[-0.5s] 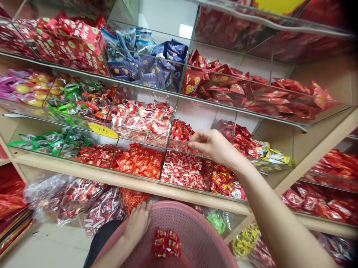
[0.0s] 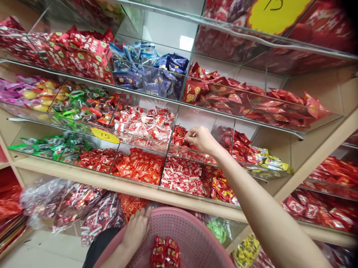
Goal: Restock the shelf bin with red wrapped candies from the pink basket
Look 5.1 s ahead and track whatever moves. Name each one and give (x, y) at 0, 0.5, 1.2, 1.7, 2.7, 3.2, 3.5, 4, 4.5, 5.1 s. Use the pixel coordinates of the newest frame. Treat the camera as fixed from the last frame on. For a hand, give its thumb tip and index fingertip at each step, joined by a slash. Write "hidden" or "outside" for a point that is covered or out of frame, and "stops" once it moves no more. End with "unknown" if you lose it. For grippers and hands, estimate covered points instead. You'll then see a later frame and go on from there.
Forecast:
pink perforated plastic basket: (167, 244) (167, 257) outside (166, 265) (165, 242) (166, 242) (166, 243) (166, 242) (167, 258) outside
red wrapped candy: (185, 140) (179, 170) (170, 244) (172, 245) hidden hidden hidden hidden hidden hidden
red wrapped candy: hidden hidden hidden hidden hidden (189, 142) (192, 142) (205, 139) (184, 177) (167, 247)
right hand: (186, 139)/(186, 141) (185, 172)/(185, 175) (170, 238)/(168, 245) (173, 229)/(173, 232) (184, 136)/(191, 143) (186, 141)/(190, 141) (189, 141)/(191, 139) (208, 138)/(202, 133) (186, 184)/(181, 174) (173, 253)/(161, 238)

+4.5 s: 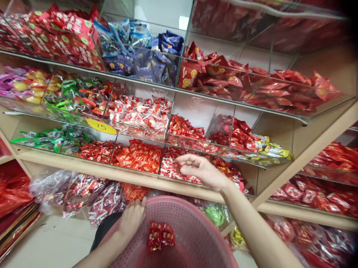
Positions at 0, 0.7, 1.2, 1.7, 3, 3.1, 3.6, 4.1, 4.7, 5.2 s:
pink perforated plastic basket: (167, 238) (166, 252) (165, 251) (166, 242) (167, 225) (167, 225) (166, 236) (163, 258) (166, 241) (165, 223)
red wrapped candy: (179, 165) (166, 229) (165, 228) (165, 228) hidden hidden hidden hidden hidden hidden
red wrapped candy: hidden hidden hidden hidden (193, 126) (193, 123) (189, 171) (166, 210) (167, 227) hidden
left hand: (141, 209)/(145, 199) (143, 209)/(145, 199) (142, 211)/(146, 200) (144, 208)/(145, 199) (140, 208)/(145, 198) (141, 208)/(145, 198) (145, 204)/(145, 194) (167, 213)/(168, 209) (165, 219)/(167, 222) (162, 201)/(166, 198)
right hand: (182, 172)/(177, 162) (172, 234)/(161, 222) (167, 214)/(163, 206) (172, 198)/(172, 200) (191, 124)/(197, 131) (195, 122)/(199, 130) (191, 168)/(191, 173) (171, 207)/(172, 213) (173, 204)/(177, 207) (185, 126)/(185, 127)

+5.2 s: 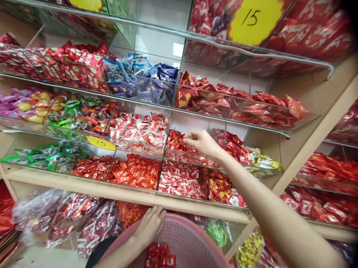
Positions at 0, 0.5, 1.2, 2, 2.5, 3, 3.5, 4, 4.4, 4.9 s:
pink perforated plastic basket: (165, 246) (167, 242) (167, 239) (165, 243) (166, 261) outside outside stops
red wrapped candy: hidden hidden (179, 137) (176, 137) (192, 134) (168, 235) (168, 253) (168, 236) (166, 242) (153, 254)
left hand: (161, 220)/(165, 216) (158, 220)/(152, 214) (157, 221)/(152, 215) (157, 222)/(151, 214) (158, 221)/(152, 217) stops
right hand: (182, 142)/(182, 142) (178, 145)/(176, 136) (179, 139)/(177, 134) (173, 143)/(175, 140) (187, 141)/(188, 142) (166, 241)/(165, 237) (167, 263)/(164, 257) (162, 241)/(167, 247) (163, 232)/(160, 248) outside/(150, 261)

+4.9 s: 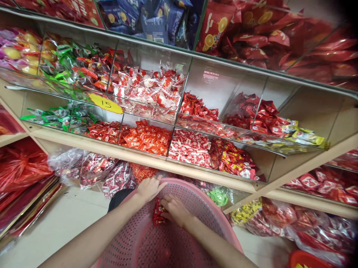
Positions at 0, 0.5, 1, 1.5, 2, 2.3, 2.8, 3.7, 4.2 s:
pink perforated plastic basket: (170, 230) (170, 222) (173, 210) (173, 204) (173, 200) (172, 199) (172, 196) stops
red wrapped candy: hidden hidden hidden hidden hidden hidden hidden (210, 96) (203, 103)
left hand: (166, 183)/(159, 179) (163, 184)/(159, 178) (160, 183)/(157, 177) stops
right hand: (162, 215)/(159, 209) (170, 192)/(166, 187) (206, 105)/(202, 103) (191, 107)/(199, 110) (193, 107)/(197, 107) (199, 99)/(201, 102) (189, 109)/(189, 105) (205, 103)/(206, 99) (195, 113)/(195, 108)

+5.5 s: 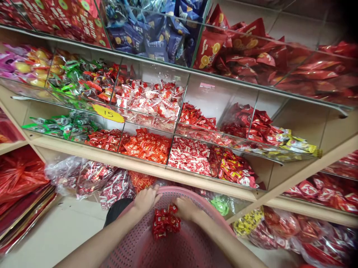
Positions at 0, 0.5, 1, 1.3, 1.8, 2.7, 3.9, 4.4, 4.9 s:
pink perforated plastic basket: (169, 234) (169, 235) (169, 235) (169, 234) (169, 236) (168, 237) (173, 204) stops
red wrapped candy: (173, 208) (174, 207) (168, 203) (165, 207) (162, 210) (162, 210) hidden hidden hidden
left hand: (160, 194)/(157, 186) (160, 194)/(157, 186) (160, 194)/(157, 187) (160, 194)/(157, 186) (160, 195)/(157, 186) (160, 195)/(157, 187) (155, 189)/(155, 182) stops
right hand: (172, 212)/(173, 211) (172, 212)/(173, 209) (167, 210)/(165, 205) (164, 213)/(162, 203) (174, 209)/(174, 208) (175, 214)/(170, 210) (202, 127)/(199, 126) (201, 124)/(200, 124) (201, 127)/(201, 126)

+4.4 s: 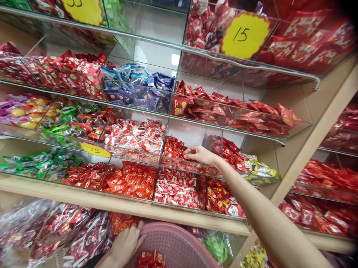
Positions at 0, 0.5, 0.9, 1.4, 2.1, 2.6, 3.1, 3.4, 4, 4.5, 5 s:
pink perforated plastic basket: (161, 250) (162, 253) (161, 254) (161, 263) outside outside outside outside outside outside outside
red wrapped candy: hidden (184, 156) (185, 154) (191, 146) (160, 251) (159, 258) (160, 259) (161, 257) (159, 258) stops
right hand: (185, 157)/(183, 156) (184, 160)/(184, 158) (185, 160)/(183, 154) (191, 151)/(190, 145) (162, 262)/(156, 248) outside/(153, 257) outside/(154, 255) outside/(155, 252) outside/(139, 253) (158, 231)/(150, 214) (175, 152)/(175, 152)

